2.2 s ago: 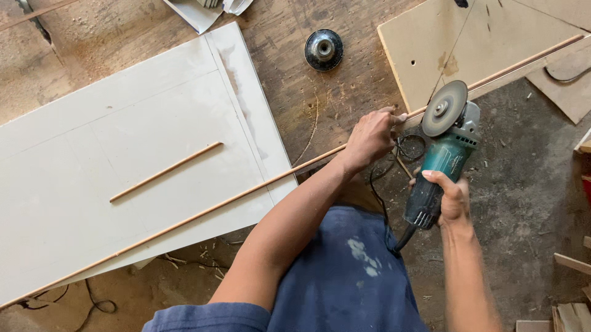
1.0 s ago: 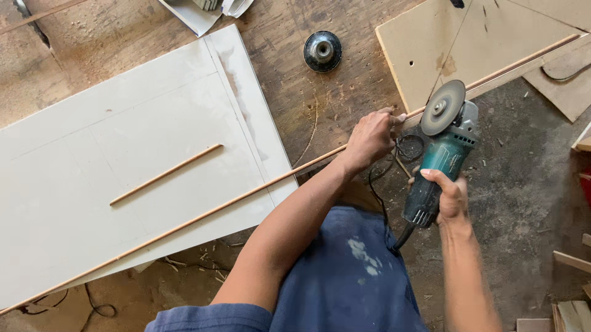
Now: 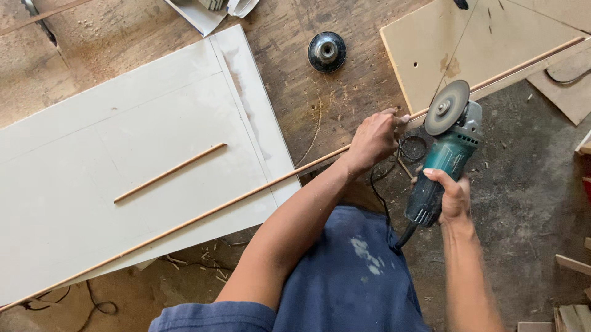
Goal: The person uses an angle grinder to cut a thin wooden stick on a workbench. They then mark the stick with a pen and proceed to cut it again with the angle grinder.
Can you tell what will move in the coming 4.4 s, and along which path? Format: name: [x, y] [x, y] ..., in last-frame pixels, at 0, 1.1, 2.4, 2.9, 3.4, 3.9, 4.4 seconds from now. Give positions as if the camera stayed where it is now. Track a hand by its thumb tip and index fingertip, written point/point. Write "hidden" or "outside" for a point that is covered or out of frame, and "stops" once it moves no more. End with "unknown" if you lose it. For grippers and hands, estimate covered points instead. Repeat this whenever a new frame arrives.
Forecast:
teal angle grinder: [448, 156] [446, 160] outside outside outside outside outside
long thin wooden stick: [295, 172] [292, 174] [252, 196] stops
short wooden stick piece: hidden hidden [509, 71] [509, 71] [523, 69] [521, 70] [527, 65]
left hand: [395, 136]/[399, 138] [397, 136]/[400, 139] [523, 236]/[500, 221] outside [527, 77]/[513, 75] [508, 77]/[500, 81] [508, 77]/[501, 80]
right hand: [420, 173]/[427, 169] [418, 175]/[427, 169] outside/[558, 169] outside outside outside outside

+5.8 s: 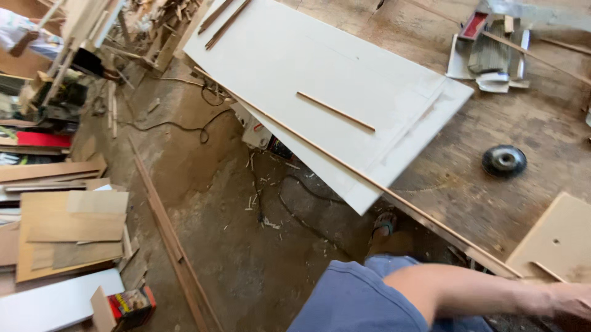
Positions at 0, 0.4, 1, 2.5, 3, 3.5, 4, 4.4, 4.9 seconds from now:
long thin wooden stick: [346, 166] [346, 166] [318, 156] [378, 196] [380, 199] [405, 212] [429, 224] [432, 226] [438, 238]
short wooden stick piece: hidden hidden [414, 151] [365, 101] stops

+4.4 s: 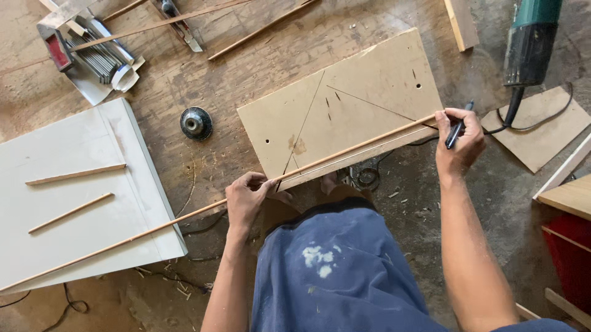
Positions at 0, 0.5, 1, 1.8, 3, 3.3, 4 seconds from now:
long thin wooden stick: [217, 204] [242, 194] [239, 192] [221, 196] [235, 191] [218, 195] [222, 195]

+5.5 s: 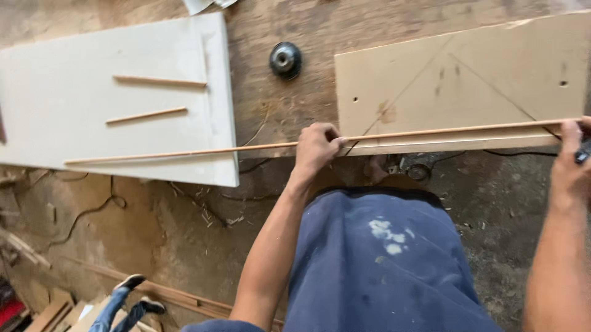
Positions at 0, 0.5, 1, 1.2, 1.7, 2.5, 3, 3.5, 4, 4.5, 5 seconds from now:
long thin wooden stick: [309, 143] [305, 143] [294, 144] [293, 145] [291, 146] [295, 145] stops
black pen: hidden [569, 160] [433, 121] [433, 122] [420, 122] [421, 121] [421, 121] [418, 153] stops

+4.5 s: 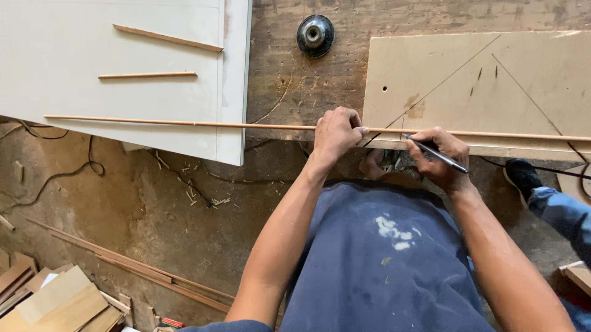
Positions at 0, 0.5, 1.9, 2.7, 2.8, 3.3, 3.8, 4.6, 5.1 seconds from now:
long thin wooden stick: [312, 128] [313, 128] [316, 128] [314, 128] [313, 129] [314, 129] [315, 129] [313, 128] [299, 130]
black pen: [436, 154] [437, 153] [437, 156] [447, 114] [447, 114] [445, 114] [445, 116] [437, 59] [412, 21]
right hand: [408, 141]/[415, 140] [409, 142]/[415, 141] [409, 142]/[414, 141] [407, 122]/[414, 124] [407, 120]/[414, 122] [408, 121]/[413, 122] [408, 122]/[412, 123] [416, 48]/[416, 33] [443, 61]/[442, 41]

